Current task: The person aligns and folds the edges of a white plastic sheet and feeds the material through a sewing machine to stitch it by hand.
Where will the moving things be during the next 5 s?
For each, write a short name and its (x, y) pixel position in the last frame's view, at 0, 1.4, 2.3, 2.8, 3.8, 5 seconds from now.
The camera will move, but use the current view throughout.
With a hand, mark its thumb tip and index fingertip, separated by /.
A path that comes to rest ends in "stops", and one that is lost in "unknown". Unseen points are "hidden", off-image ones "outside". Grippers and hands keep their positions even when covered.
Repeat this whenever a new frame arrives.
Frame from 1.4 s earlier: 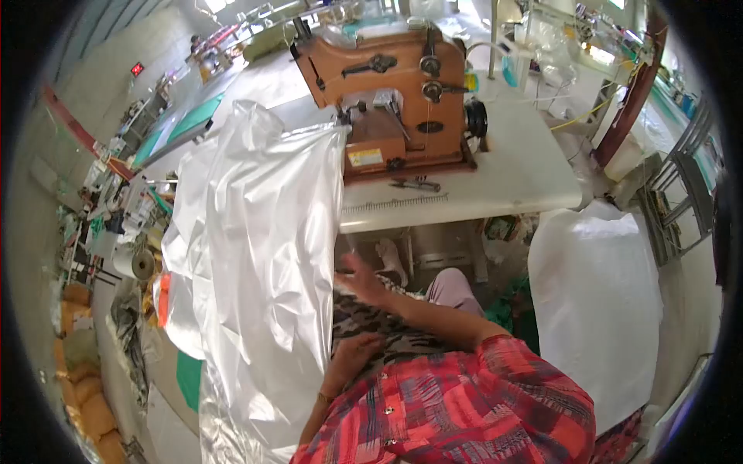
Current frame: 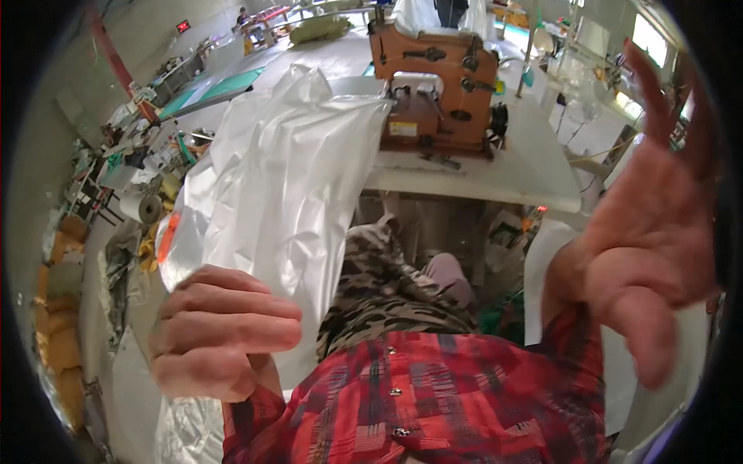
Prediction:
white plastic sheet: (284, 197) (284, 197) (284, 197) (284, 197) (284, 197) (303, 182)
left hand: (265, 398)/(230, 357) (268, 200)/(202, 241) (257, 242)/(204, 268) (218, 215)/(181, 225) (342, 241)/(332, 230) (266, 242)/(260, 234)
right hand: (597, 299)/(637, 128) (621, 245)/(625, 179) (619, 190)/(608, 135) (577, 218)/(554, 139) (481, 194)/(425, 137) (295, 294)/(301, 304)

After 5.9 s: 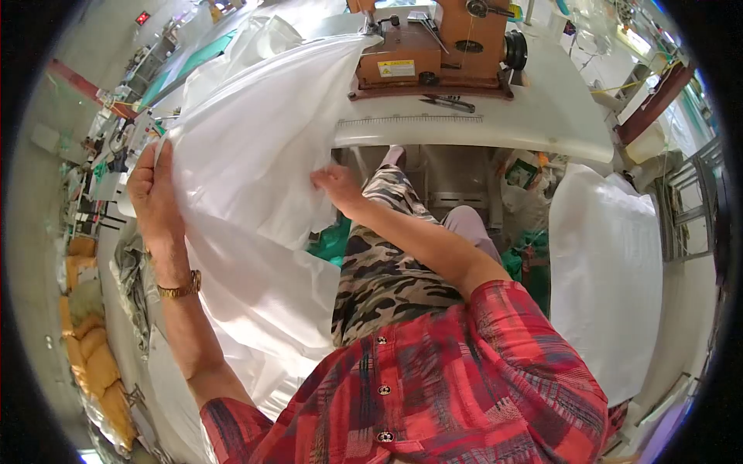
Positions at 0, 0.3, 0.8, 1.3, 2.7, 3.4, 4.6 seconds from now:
white plastic sheet: (253, 191) (251, 194) (253, 195) (271, 170) (286, 179) (278, 179) (287, 184)
left hand: (163, 147)/(171, 140) (166, 144)/(169, 147) (167, 146)/(174, 155) (288, 216)/(270, 189) (332, 245)/(324, 231) (316, 214)/(313, 202) (316, 215)/(311, 215)
right hand: (309, 178)/(313, 180) (273, 203)/(274, 198) (317, 153)/(316, 164) (331, 174)/(333, 170) (445, 161)/(452, 153) (368, 201)/(365, 196) (356, 222)/(363, 227)

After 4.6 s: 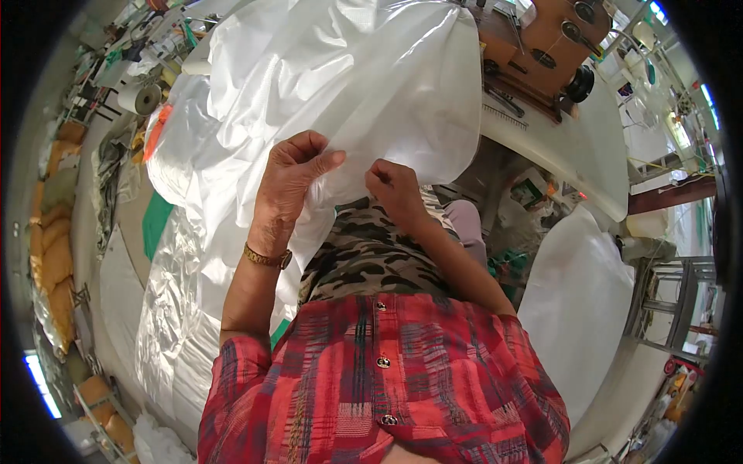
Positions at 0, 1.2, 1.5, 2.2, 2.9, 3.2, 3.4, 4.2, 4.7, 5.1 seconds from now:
white plastic sheet: (313, 110) (327, 99) (320, 102) (327, 109) (313, 111) (304, 86) (306, 78) (293, 66) (295, 63) (307, 63)
left hand: (340, 153)/(334, 151) (397, 187)/(396, 185) (399, 190)/(395, 189) (418, 197)/(414, 196) (380, 187)/(377, 187) (353, 178)/(367, 167) (366, 189)/(378, 180) (466, 40)/(447, 27) (445, 20)/(450, 17) (446, 19)/(454, 13)
right hand: (369, 176)/(374, 183) (358, 121)/(365, 104) (451, 146)/(458, 140) (418, 218)/(423, 218) (395, 185)/(399, 167) (341, 181)/(343, 175) (436, 96)/(435, 82) (426, 77)/(424, 61) (434, 77)/(436, 60) (510, 46)/(526, 56)

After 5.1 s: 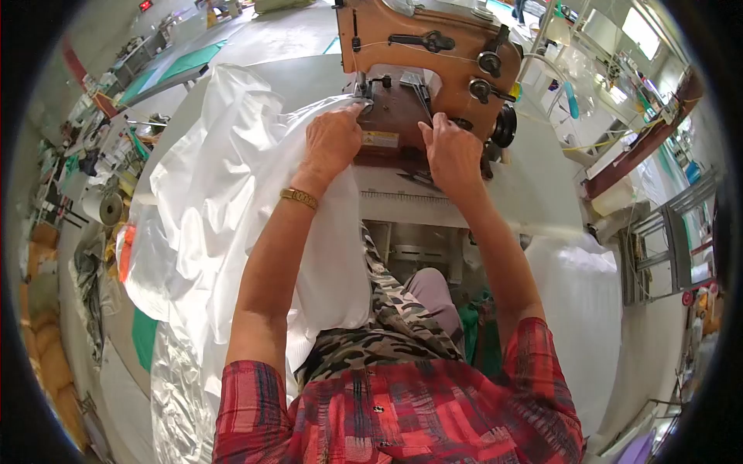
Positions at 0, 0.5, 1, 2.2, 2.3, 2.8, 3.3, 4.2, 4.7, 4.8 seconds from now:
metal tweezers: (425, 108) (424, 97) (394, 142) (368, 119) (368, 118) (366, 117) (368, 122) (368, 121) (359, 117) (375, 116)
right hand: (420, 129)/(438, 133) (427, 120)/(433, 118) (392, 165)/(378, 170) (363, 133)/(352, 135) (363, 133)/(353, 134) (362, 139)/(358, 139) (365, 139)/(365, 133) (368, 142)/(371, 136) (372, 142)/(375, 137) (378, 137)/(382, 131)

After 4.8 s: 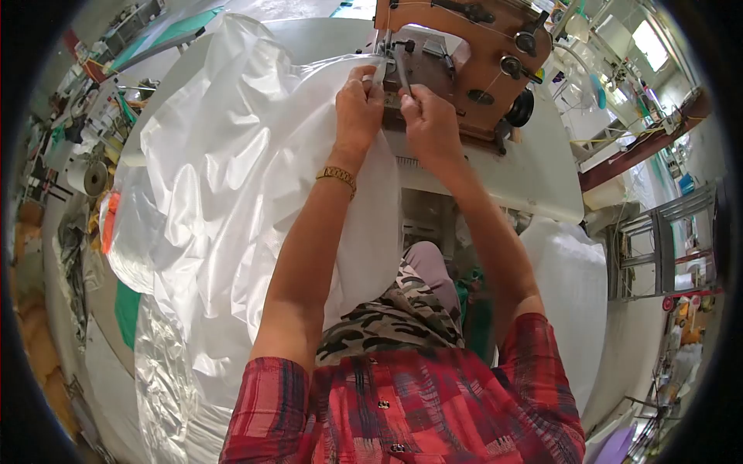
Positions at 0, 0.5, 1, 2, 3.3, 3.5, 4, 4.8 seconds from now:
white plastic sheet: (244, 174) (248, 174) (245, 177) (245, 185) (250, 189) stops
right hand: (405, 98)/(408, 92) (407, 94)/(394, 98) (399, 95)/(390, 100) (405, 97)/(408, 90) (425, 99)/(416, 75) stops

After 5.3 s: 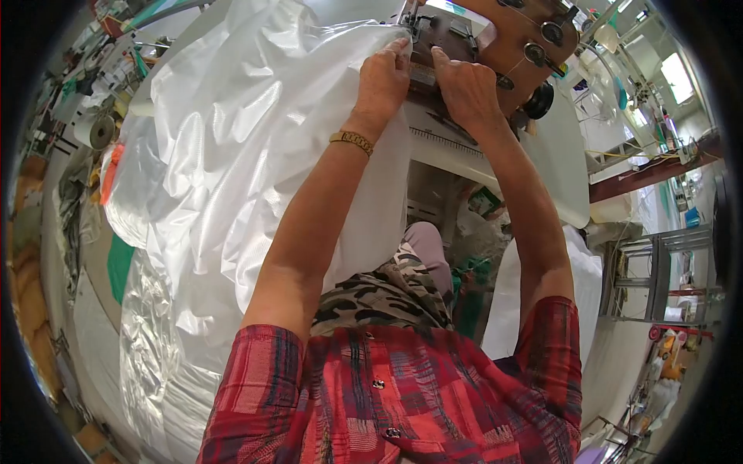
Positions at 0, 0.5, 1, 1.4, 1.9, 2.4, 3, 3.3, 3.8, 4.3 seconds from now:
white plastic sheet: (255, 142) (253, 143) (252, 145) (258, 141) (252, 139) (248, 139) (240, 137) (245, 138) (249, 143) (239, 160)
metal tweezers: hidden hidden hidden (414, 45) (471, 44) (462, 38) (469, 56) stops
left hand: (407, 53)/(407, 37) (402, 56)/(406, 42) (403, 56)/(406, 43) (407, 63)/(409, 43) (403, 62)/(404, 42) (402, 59)/(406, 40) (401, 62)/(406, 41) (403, 59)/(407, 40) (405, 69)/(398, 62) (403, 79)/(393, 83)
right hand: (449, 71)/(440, 46) (443, 74)/(438, 50) (442, 74)/(439, 50) (422, 64)/(419, 55) (470, 64)/(469, 54) (466, 61)/(467, 65) outside outside (405, 119)/(397, 122) (435, 116)/(434, 106)

